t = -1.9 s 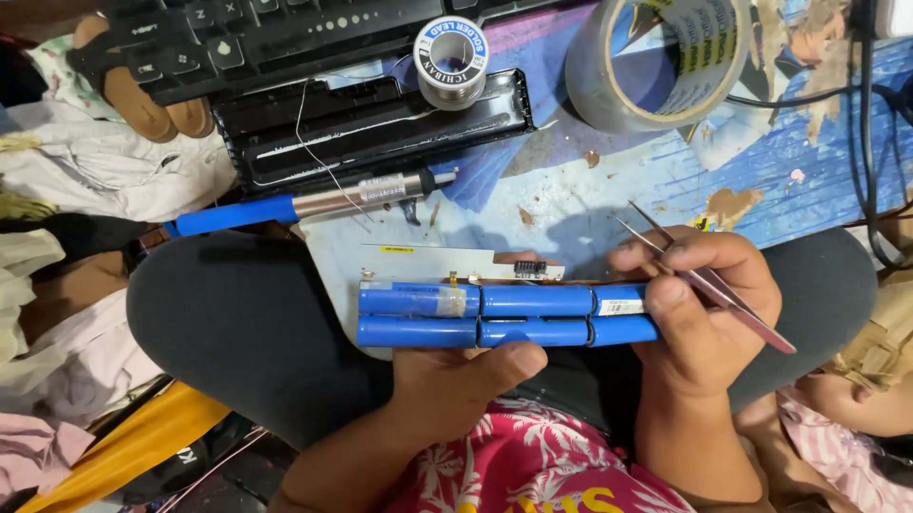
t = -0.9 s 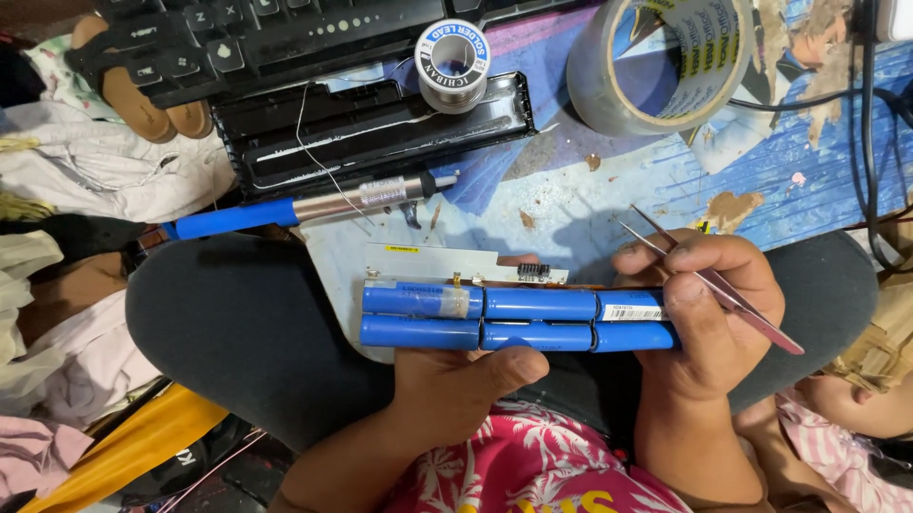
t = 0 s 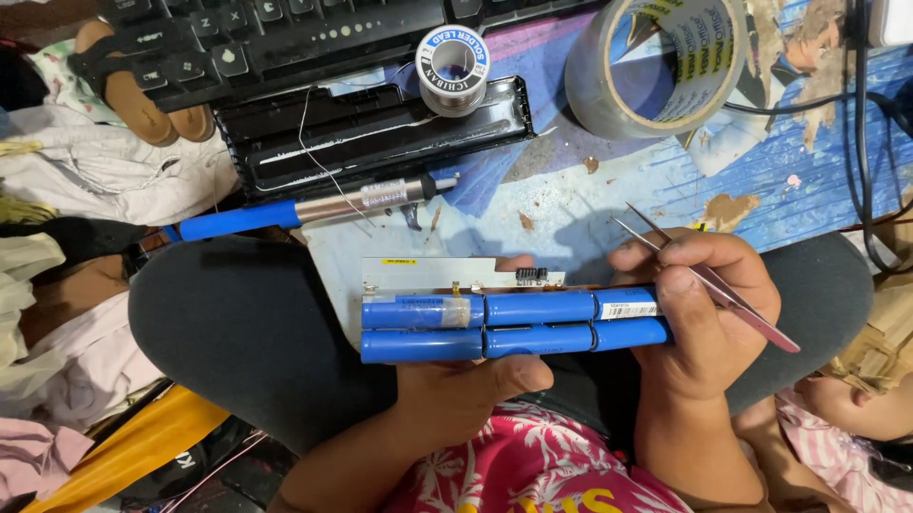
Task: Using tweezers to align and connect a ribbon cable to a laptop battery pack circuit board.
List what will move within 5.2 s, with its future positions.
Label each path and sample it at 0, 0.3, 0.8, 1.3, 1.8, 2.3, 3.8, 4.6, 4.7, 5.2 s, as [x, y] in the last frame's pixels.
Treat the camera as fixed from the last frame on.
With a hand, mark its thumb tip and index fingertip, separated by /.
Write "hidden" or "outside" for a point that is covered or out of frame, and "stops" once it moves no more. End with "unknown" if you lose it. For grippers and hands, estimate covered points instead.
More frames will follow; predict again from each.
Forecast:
blue battery pack with circuit board: [506, 313] [507, 315] [507, 315] [507, 315] [504, 316] [504, 330] [488, 325] [493, 310] stops
pink tweezers: [712, 282] [712, 281] [711, 280] [709, 280] [708, 278] [680, 277] [676, 333] [674, 307] [674, 304] [671, 289]
left hand: [540, 367]/[523, 269] [541, 371]/[520, 274] [541, 373]/[518, 272] [543, 374]/[518, 266] [535, 357]/[509, 262] [535, 366]/[520, 280] [528, 350]/[518, 280] [532, 337]/[517, 265] [529, 335]/[516, 258] [531, 341]/[509, 257]
right hand: [674, 273]/[668, 258] [671, 266]/[667, 254] [670, 264]/[664, 254] [669, 263]/[662, 252] [653, 278]/[658, 256] [585, 318]/[604, 263] [622, 356]/[621, 318] [619, 319]/[619, 290] [621, 312]/[618, 288] [621, 299]/[616, 281]

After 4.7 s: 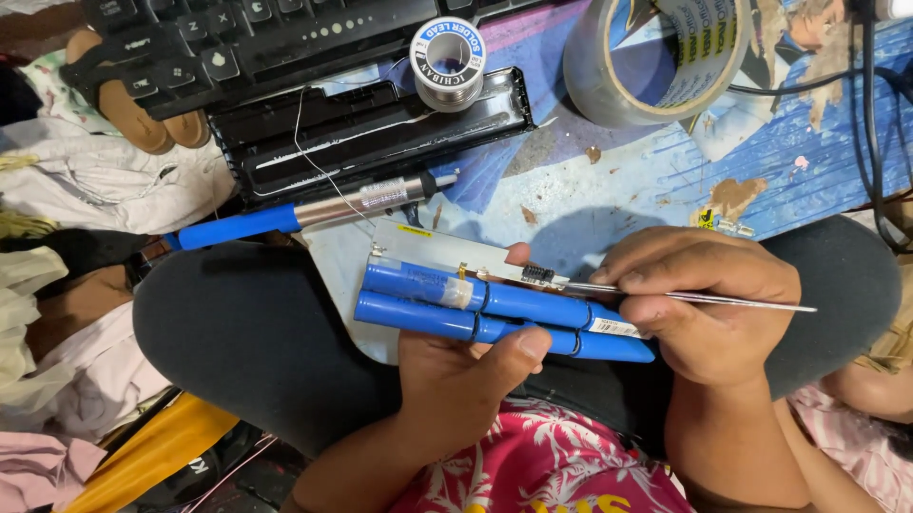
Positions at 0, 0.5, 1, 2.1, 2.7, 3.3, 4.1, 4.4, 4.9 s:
pink tweezers: [685, 296] [681, 282] [675, 279] [682, 273] [682, 274] [681, 278] [685, 278] [690, 273] [692, 272]
left hand: [537, 333]/[520, 255] [540, 339]/[514, 254] [539, 339]/[508, 256] [542, 331]/[526, 249] [546, 337]/[533, 258] [542, 337]/[528, 256] [545, 336]/[530, 258] [544, 333]/[542, 283] [543, 332]/[543, 346]
right hand: [630, 307]/[626, 281] [629, 293]/[624, 275] [623, 293]/[619, 273] [631, 277]/[622, 267] [625, 276]/[617, 272] [626, 279]/[619, 273] [629, 276]/[618, 276] [634, 270]/[625, 269] [640, 268]/[630, 270]

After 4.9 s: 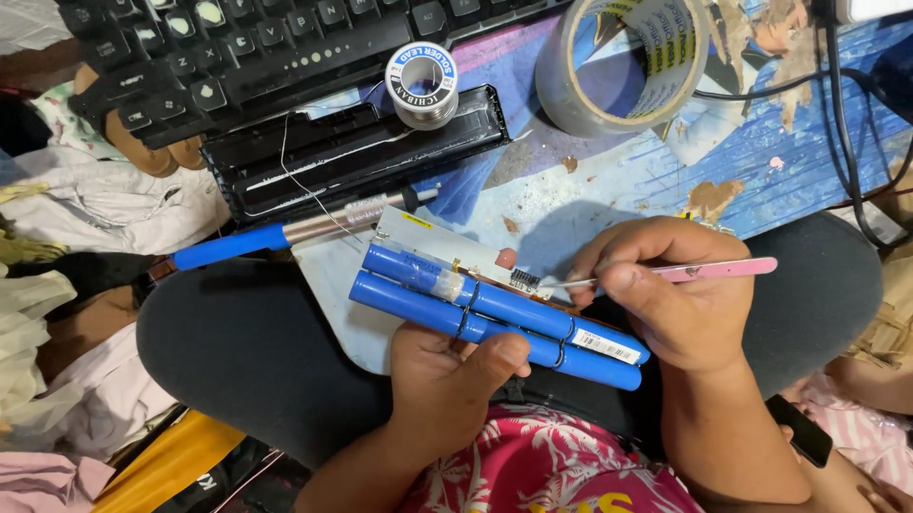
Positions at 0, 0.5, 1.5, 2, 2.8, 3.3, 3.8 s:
left hand: [522, 337]/[524, 352] [519, 338]/[514, 276] [520, 336]/[512, 269] [519, 338]/[513, 273] [516, 342]/[516, 281] [519, 341]/[515, 280] [518, 339]/[505, 267]

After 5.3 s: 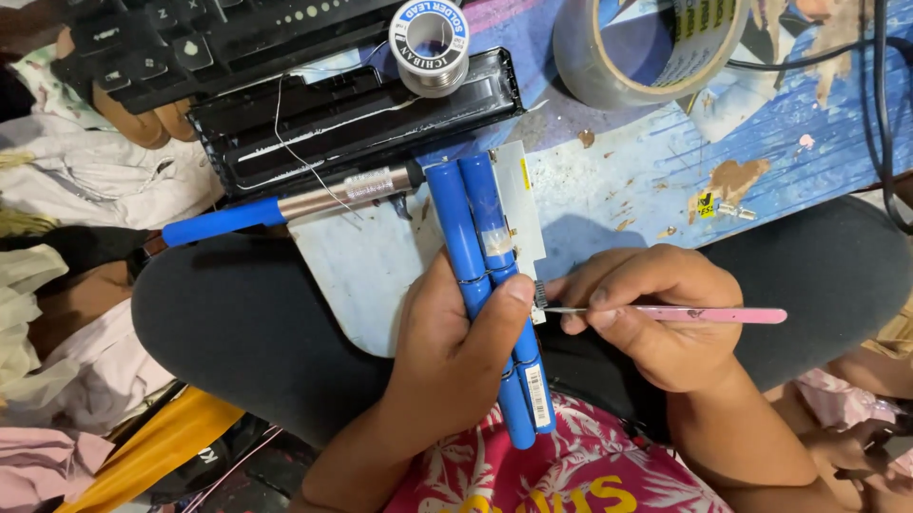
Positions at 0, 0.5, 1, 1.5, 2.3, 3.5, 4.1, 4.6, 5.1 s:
pink tweezers: [666, 313] [659, 316] [658, 316] [658, 317] [627, 358] [626, 350] [624, 349] [627, 352] [653, 339]
left hand: [522, 283]/[515, 295] [523, 288]/[512, 293] [524, 290]/[511, 297] [525, 289]/[514, 300] [517, 287]/[502, 296] [515, 289]/[503, 253] [515, 289]/[502, 246] [515, 289]/[502, 251] [510, 307]/[497, 294]
right hand: [598, 312]/[597, 313] [594, 319]/[586, 311] [587, 320]/[585, 312] [590, 318]/[587, 312] [577, 345]/[582, 331] [580, 339]/[584, 328] [584, 345]/[583, 328] [579, 343]/[584, 329] [600, 331]/[609, 316]

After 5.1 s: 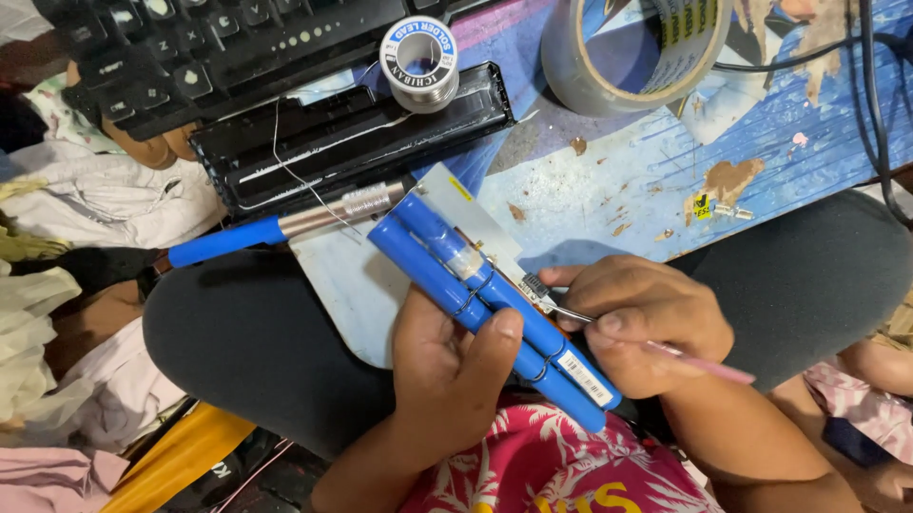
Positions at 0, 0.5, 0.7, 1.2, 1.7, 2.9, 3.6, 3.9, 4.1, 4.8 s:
blue battery pack with circuit board: [492, 302] [505, 295] [506, 294] [510, 296] stops
pink tweezers: [649, 345] [695, 292] [694, 288] [688, 336] [667, 345] [675, 344] [683, 330] stops
left hand: [507, 316]/[495, 304] [541, 336]/[502, 345] [546, 339]/[513, 335] [554, 336]/[521, 340] [564, 340]/[538, 321] [559, 340]/[534, 316] [555, 337]/[534, 309] [555, 340]/[525, 312] [555, 341]/[525, 320] [555, 340]/[526, 320]
right hand: [597, 337]/[605, 323] [638, 327]/[641, 279] [625, 309]/[635, 283] [615, 357]/[610, 316] [600, 339]/[592, 312] [606, 336]/[596, 310] [616, 328]/[602, 302] stops

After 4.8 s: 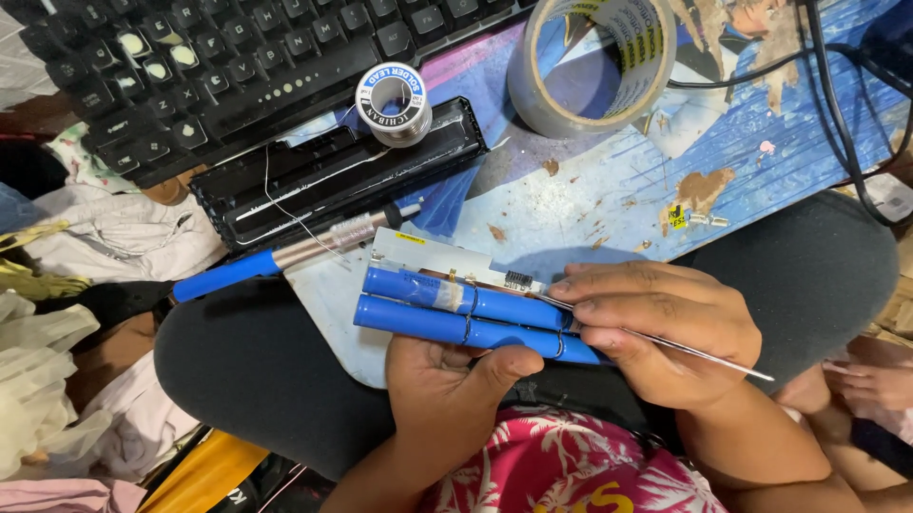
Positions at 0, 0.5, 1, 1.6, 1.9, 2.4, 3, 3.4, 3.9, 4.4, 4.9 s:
left hand: [530, 354]/[506, 336] [529, 353]/[507, 317] [530, 356]/[495, 314] [535, 359]/[511, 325] [538, 359]/[513, 329] [539, 359]/[515, 334] [541, 358]/[513, 322] [541, 358]/[515, 316] [543, 358]/[513, 320] stops

